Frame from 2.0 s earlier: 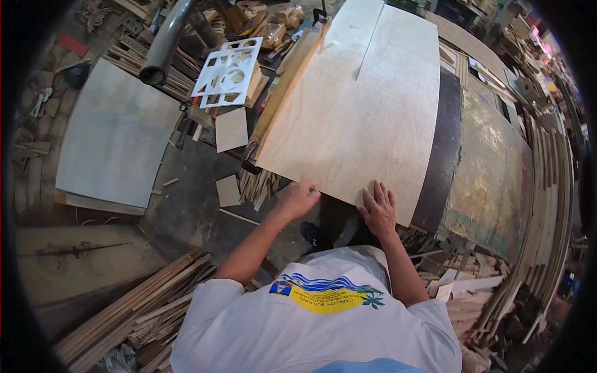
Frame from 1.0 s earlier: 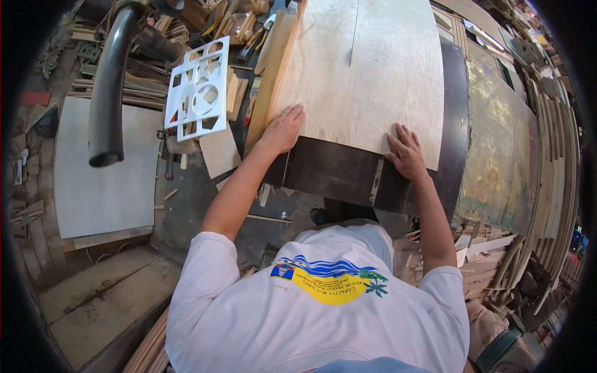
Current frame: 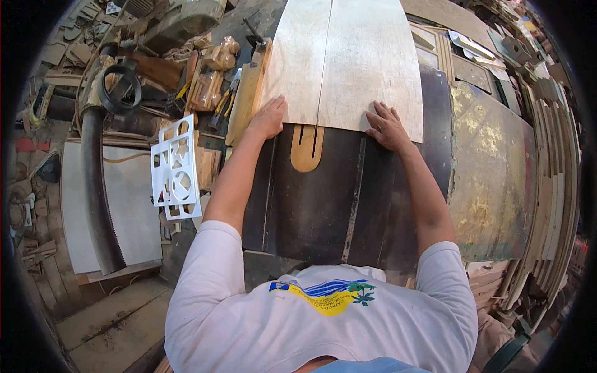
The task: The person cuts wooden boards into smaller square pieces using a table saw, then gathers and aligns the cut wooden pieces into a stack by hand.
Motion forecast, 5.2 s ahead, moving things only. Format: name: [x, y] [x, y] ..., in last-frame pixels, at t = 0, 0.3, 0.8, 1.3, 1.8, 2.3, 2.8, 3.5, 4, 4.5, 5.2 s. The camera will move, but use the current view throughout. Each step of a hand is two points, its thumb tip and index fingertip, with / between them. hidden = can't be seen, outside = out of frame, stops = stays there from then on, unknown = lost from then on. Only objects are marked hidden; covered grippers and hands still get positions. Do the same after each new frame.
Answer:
large pale plywood board: [359, 63] [376, 52] [411, 125] [419, 226] [419, 226] [419, 226] [436, 210] [412, 229] [336, 314] [306, 325] [284, 310]
long plywood strip: [297, 65] [299, 47] [276, 69] [213, 174] [262, 255] [452, 271] [513, 232] [506, 244] [512, 165] stops
left hand: [277, 121]/[284, 104] [273, 106]/[275, 96] [228, 121]/[229, 113] [206, 232]/[201, 222] [254, 282]/[242, 254] [350, 313]/[356, 305] [383, 294]/[384, 291] [386, 300]/[390, 295] [282, 360]/[283, 358] outside/[274, 371] outside
right hand: [370, 131]/[369, 112] [386, 126]/[377, 109] [424, 238]/[423, 219] [343, 274]/[365, 250] [295, 302]/[304, 278] [418, 354]/[435, 336] [484, 309]/[486, 299] [468, 298]/[466, 294] [398, 285]/[409, 270] [358, 282]/[362, 261] [346, 255]/[346, 224]

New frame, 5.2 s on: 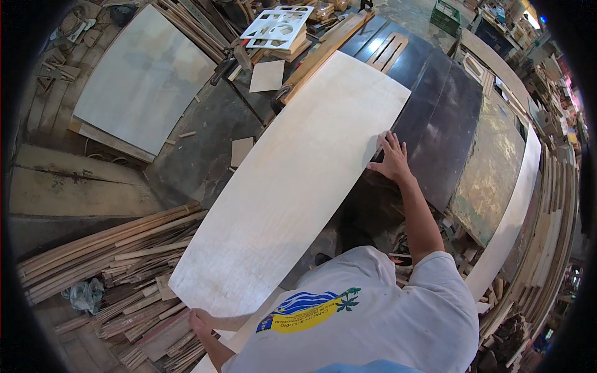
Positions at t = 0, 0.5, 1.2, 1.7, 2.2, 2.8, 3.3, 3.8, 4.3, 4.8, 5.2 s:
large pale plywood board: [291, 182] [296, 173] [326, 132] [341, 109] [347, 101] [355, 96] [366, 86] [368, 76] [369, 74] [366, 82] [373, 74]
left hand: [195, 310]/[196, 308] [198, 307]/[201, 306] [209, 287]/[211, 286] [221, 264]/[226, 264] [235, 245]/[240, 244] [256, 219]/[263, 218] [290, 174]/[295, 173] [313, 148]/[315, 147] [310, 132]/[310, 122] [305, 118]/[317, 114] [321, 100]/[332, 92]

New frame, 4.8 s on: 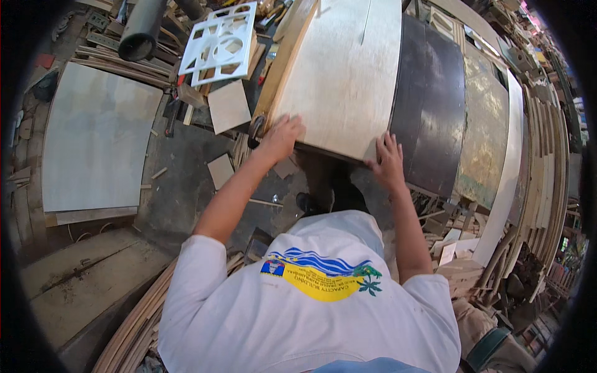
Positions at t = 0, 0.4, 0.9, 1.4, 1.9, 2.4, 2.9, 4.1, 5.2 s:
large pale plywood board: [343, 75] [348, 61] [357, 30] [358, 9] outside outside outside [542, 63] [523, 249]
narrow plywood strip: hidden hidden hidden [386, 19] [398, 29] [429, 117] [482, 278] [471, 288] [492, 328]
left hand: [289, 139]/[300, 130] [299, 112]/[309, 98] [313, 68]/[319, 62] [323, 37]/[327, 33] [323, 6]/[328, 1] outside outside [516, 75]/[483, 46] [499, 249]/[509, 242]
right hand: [368, 161]/[379, 138] [374, 136]/[385, 115] [382, 95]/[391, 77] [385, 62]/[393, 48] [407, 71]/[410, 65] [425, 228]/[426, 222] [412, 371]/[417, 367] [446, 310]/[446, 303] [519, 289]/[523, 262]

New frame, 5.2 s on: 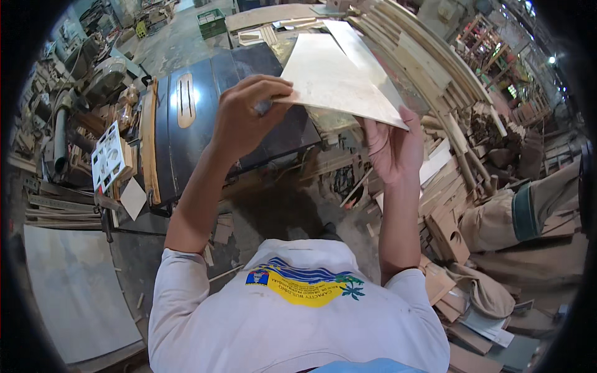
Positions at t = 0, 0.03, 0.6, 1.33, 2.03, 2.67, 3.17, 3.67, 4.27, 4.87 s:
large pale plywood board: [331, 79] [329, 74] [390, 7] [394, 159] [381, 155] [307, 175] [348, 215] [371, 229] [359, 215] [311, 191]
left hand: [293, 104]/[292, 90] [288, 97]/[287, 83] outside [283, 97]/[291, 101] [326, 146]/[334, 132] [259, 124]/[274, 112] [334, 160]/[342, 173] [332, 173]/[365, 182] [310, 166]/[347, 169] [214, 175]/[222, 159]
right hand: [405, 107]/[376, 91] [408, 101]/[377, 85] [463, 72]/[472, 65] [524, 275]/[527, 270] [507, 264]/[506, 253] [455, 245]/[446, 231] [379, 249]/[385, 240] [359, 253]/[357, 246] [368, 242]/[360, 240] [415, 224]/[415, 217]

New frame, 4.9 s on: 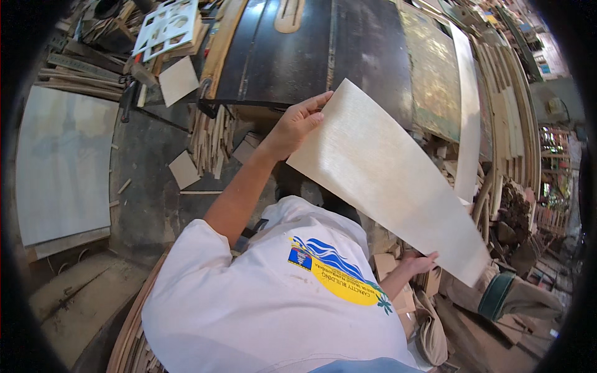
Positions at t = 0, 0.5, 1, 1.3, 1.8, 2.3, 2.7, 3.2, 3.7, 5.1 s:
large pale plywood board: [392, 177] [382, 121] [357, 83] [346, 90] [341, 78] [343, 75] [345, 59] [346, 40] [359, 34] [387, 32]
small plywood square: hidden hidden hidden hidden hidden hidden hidden hidden [271, 20] [302, 49]
left hand: [325, 110]/[337, 96] [258, 79]/[256, 73] [249, 86]/[258, 70] [243, 87]/[254, 70] [248, 73]/[257, 60] [250, 70]/[258, 56] [252, 55]/[258, 43] [254, 39]/[264, 25] [258, 24]/[268, 11] [260, 38]/[260, 31]
right hand: [439, 252]/[440, 245] [453, 172]/[450, 169] [398, 98]/[397, 98] [378, 119]/[383, 123] [341, 96]/[336, 74] [339, 89]/[333, 67] [336, 72]/[332, 54] unknown

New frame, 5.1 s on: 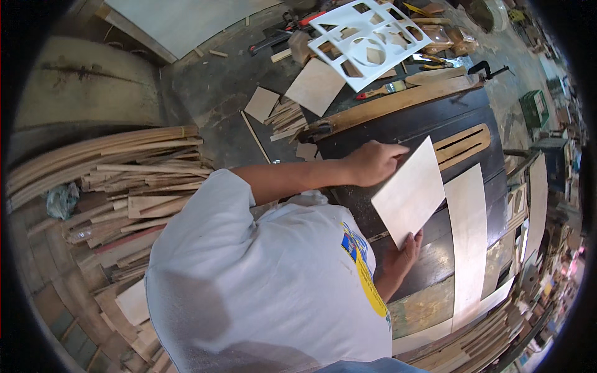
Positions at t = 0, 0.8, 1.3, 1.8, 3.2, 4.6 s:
large pale plywood board: [469, 242] [469, 242] [469, 242] [469, 242] [471, 245] [405, 233]
small plywood square: [410, 191] [269, 182] [243, 131] [240, 106] hidden hidden
left hand: [396, 162]/[406, 153] [234, 198]/[239, 197] [225, 138]/[228, 139] [236, 160]/[233, 158] [287, 210]/[281, 206] [357, 191]/[374, 182]
right hand: [409, 233]/[418, 221] [300, 218]/[299, 220] [310, 249]/[312, 250] [297, 236]/[302, 235] [465, 248]/[479, 249] [420, 224]/[423, 224]

